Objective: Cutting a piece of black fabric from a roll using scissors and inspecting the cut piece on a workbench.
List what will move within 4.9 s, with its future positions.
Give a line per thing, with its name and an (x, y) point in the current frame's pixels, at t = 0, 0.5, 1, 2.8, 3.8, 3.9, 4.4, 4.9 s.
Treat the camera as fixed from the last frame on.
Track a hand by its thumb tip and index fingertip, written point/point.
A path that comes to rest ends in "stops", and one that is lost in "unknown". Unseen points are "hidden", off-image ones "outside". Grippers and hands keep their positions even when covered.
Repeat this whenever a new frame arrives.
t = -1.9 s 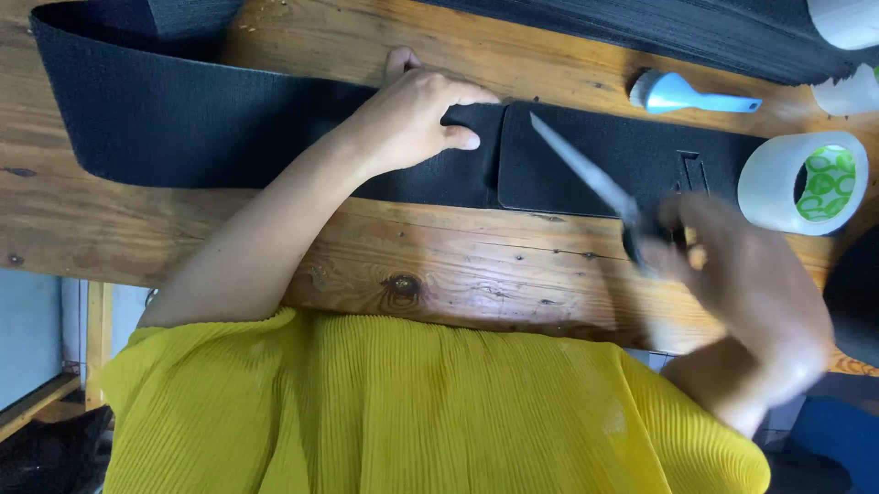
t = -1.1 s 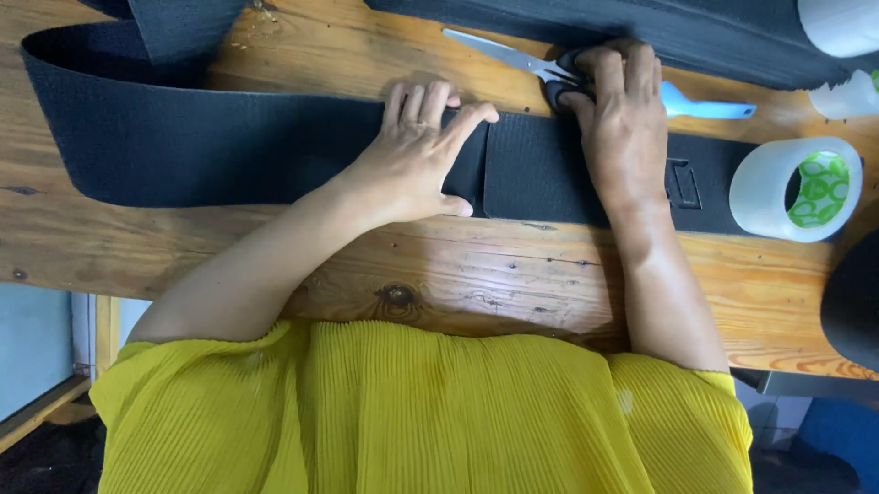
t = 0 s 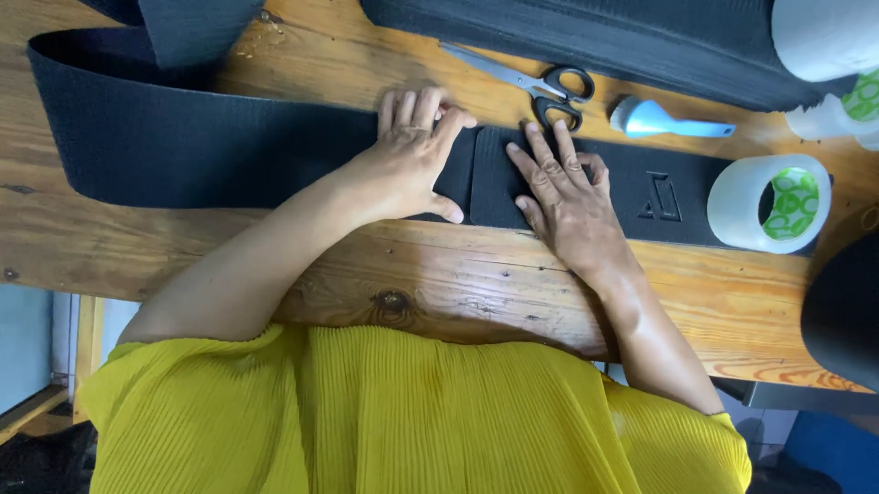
clear tape roll with green core: (769, 203) (769, 203) (769, 203) (763, 4) (822, 72) stops
long black fabric strip from roll: (240, 154) (245, 151) (257, 146) (257, 146) (310, 144) (311, 145) (365, 157) (371, 158)
left hand: (456, 223)/(463, 124) (458, 213)/(464, 126) (462, 180)/(467, 122) (452, 225)/(490, 130) (442, 218)/(487, 129) (444, 218)/(488, 131) (445, 222)/(487, 132) (451, 222)/(492, 133)
right hand: (519, 195)/(511, 148) (508, 203)/(507, 147) (588, 180)/(596, 156) (677, 45)/outside (821, 197)/(802, 195) (822, 199)/(806, 192) (795, 197)/(793, 198) (798, 190)/(793, 195)

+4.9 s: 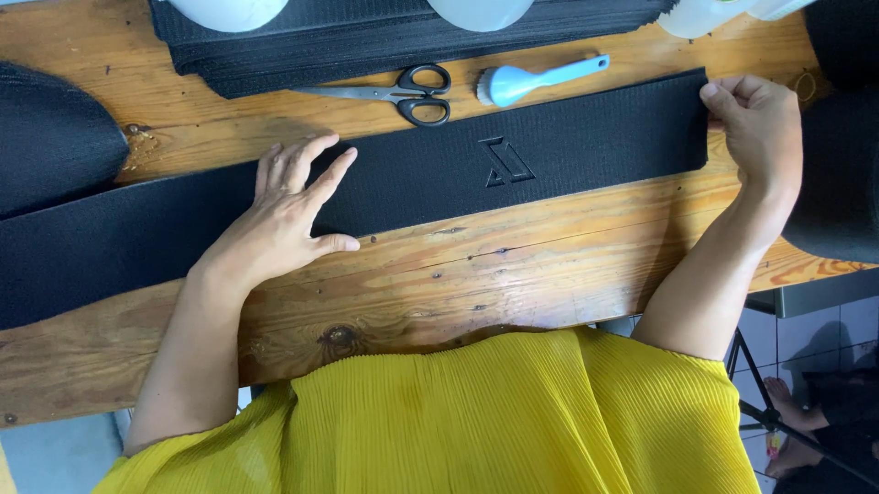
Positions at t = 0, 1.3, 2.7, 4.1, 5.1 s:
black fabric piece with logo: (516, 158) (515, 152) (517, 153) (543, 153) (569, 148)
long black fabric strip from roll: (151, 232) (158, 229) (161, 231) (144, 251) (155, 280)
left hand: (356, 244)/(354, 152) (358, 243)/(353, 153) (357, 245)/(353, 154) (403, 239)/(392, 162) (468, 239)/(450, 162)
right hand: (704, 86)/(702, 92) (704, 91)/(698, 88) (697, 92)/(702, 86) (735, 90)/(739, 84) (459, 240)/(478, 180)

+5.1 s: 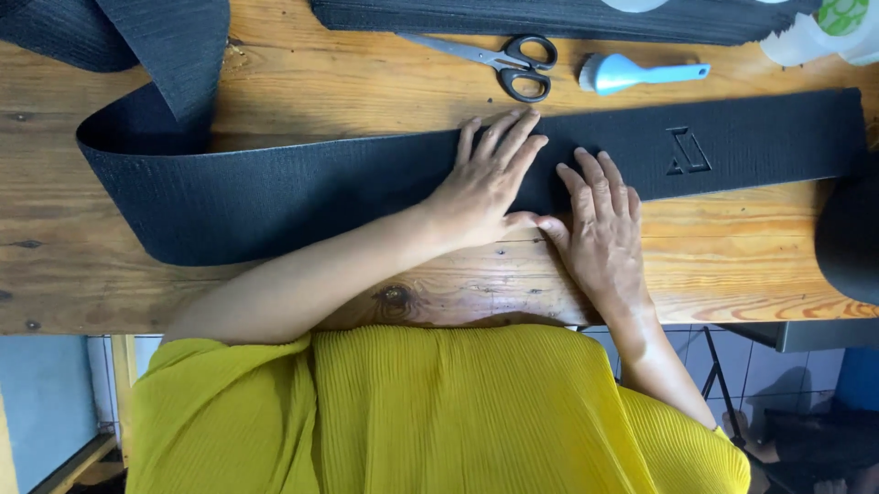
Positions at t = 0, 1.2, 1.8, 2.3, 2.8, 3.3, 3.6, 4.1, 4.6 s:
black fabric piece with logo: (684, 148) (665, 149) stops
long black fabric strip from roll: (288, 199) (279, 205) (279, 200) (278, 201) (275, 199) (268, 187) (261, 182) (259, 179) (259, 175)
left hand: (538, 224)/(542, 142) (482, 226)/(497, 144) (490, 203)/(494, 138) (475, 152)/(481, 126) (509, 141)/(486, 123) (489, 136)/(473, 128) (483, 133)/(465, 121) stops
right hand: (530, 223)/(563, 166) (511, 218)/(537, 169) (511, 223)/(537, 169) (513, 220)/(538, 168) (515, 218)/(537, 169) (498, 217)/(522, 166) (491, 212)/(516, 162) stops

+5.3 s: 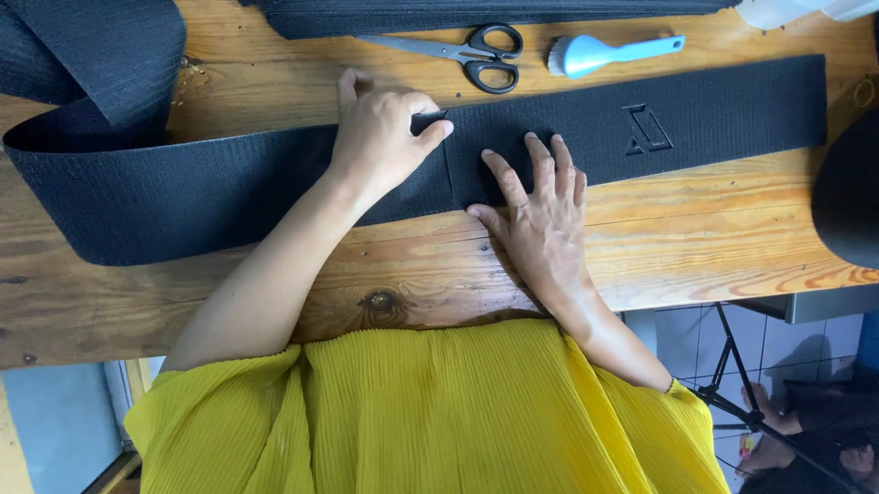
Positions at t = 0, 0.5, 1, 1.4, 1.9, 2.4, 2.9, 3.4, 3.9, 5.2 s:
black-handled scissors: (461, 54) (461, 54) (461, 54) (462, 52) (557, 111) (501, 276) (474, 246) (462, 226) stops
right hand: (466, 206)/(489, 150) (465, 205)/(491, 152) (525, 97)/(526, 77) (499, 73)/(511, 50) (570, 166)/(557, 170) (552, 302)/(511, 328) (497, 278)/(472, 288) (481, 254)/(457, 270) (484, 247)/(460, 265) (477, 246)/(465, 267)

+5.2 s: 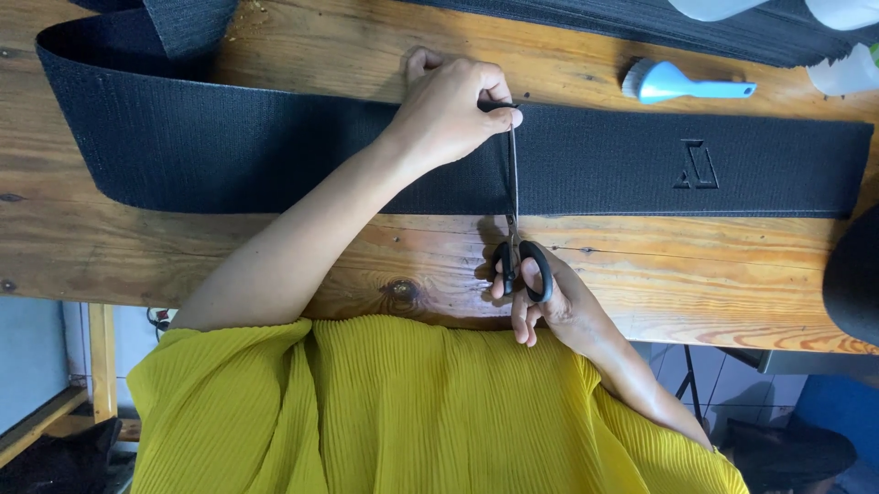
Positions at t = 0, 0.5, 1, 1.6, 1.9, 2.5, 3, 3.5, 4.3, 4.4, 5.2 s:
left hand: (522, 120)/(502, 121) (504, 99)/(471, 125) (506, 101)/(466, 127) (521, 91)/(495, 109) (534, 100)/(487, 117) (530, 105)/(504, 123) (532, 103)/(513, 114) (530, 107)/(491, 119) (530, 106)/(500, 122) (530, 103)/(483, 110) (530, 104)/(489, 117)
right hand: (526, 260)/(500, 275) (529, 260)/(499, 270) (530, 258)/(498, 270) (533, 257)/(496, 271) (533, 258)/(496, 269) (536, 254)/(490, 264) (535, 252)/(491, 262) (546, 263)/(491, 266) (540, 253)/(495, 262) (539, 254)/(494, 266) (521, 259)/(500, 267)

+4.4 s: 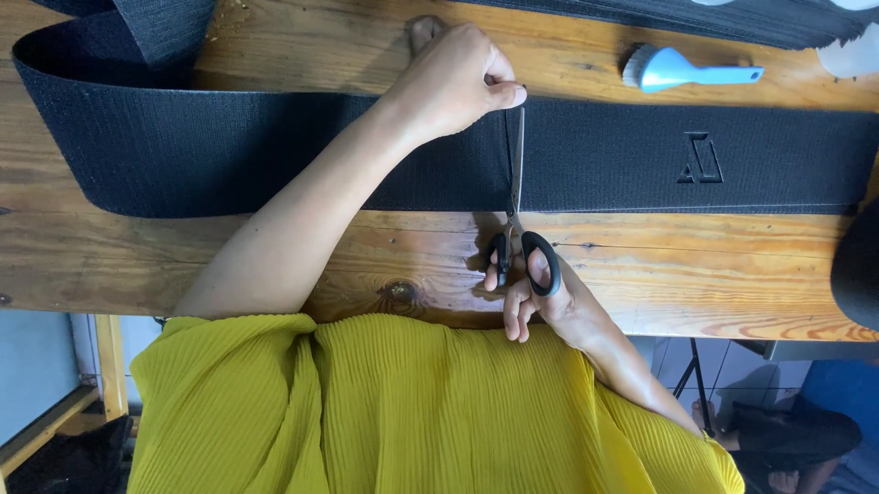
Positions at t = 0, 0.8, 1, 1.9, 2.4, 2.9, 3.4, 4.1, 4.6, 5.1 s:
left hand: (526, 96)/(477, 106) (526, 98)/(484, 113) (526, 99)/(477, 104) (526, 96)/(473, 98) (526, 96)/(472, 96) (527, 96)/(488, 117) (527, 96)/(475, 106) (527, 95)/(495, 115) (527, 97)/(501, 115) (525, 98)/(506, 114)
right hand: (538, 256)/(493, 266) (519, 260)/(499, 267) (539, 254)/(495, 263) (544, 259)/(491, 271) (524, 269)/(496, 282) (530, 260)/(492, 268) (531, 255)/(493, 267) (532, 249)/(495, 262) (519, 249)/(495, 266) (519, 247)/(492, 262)

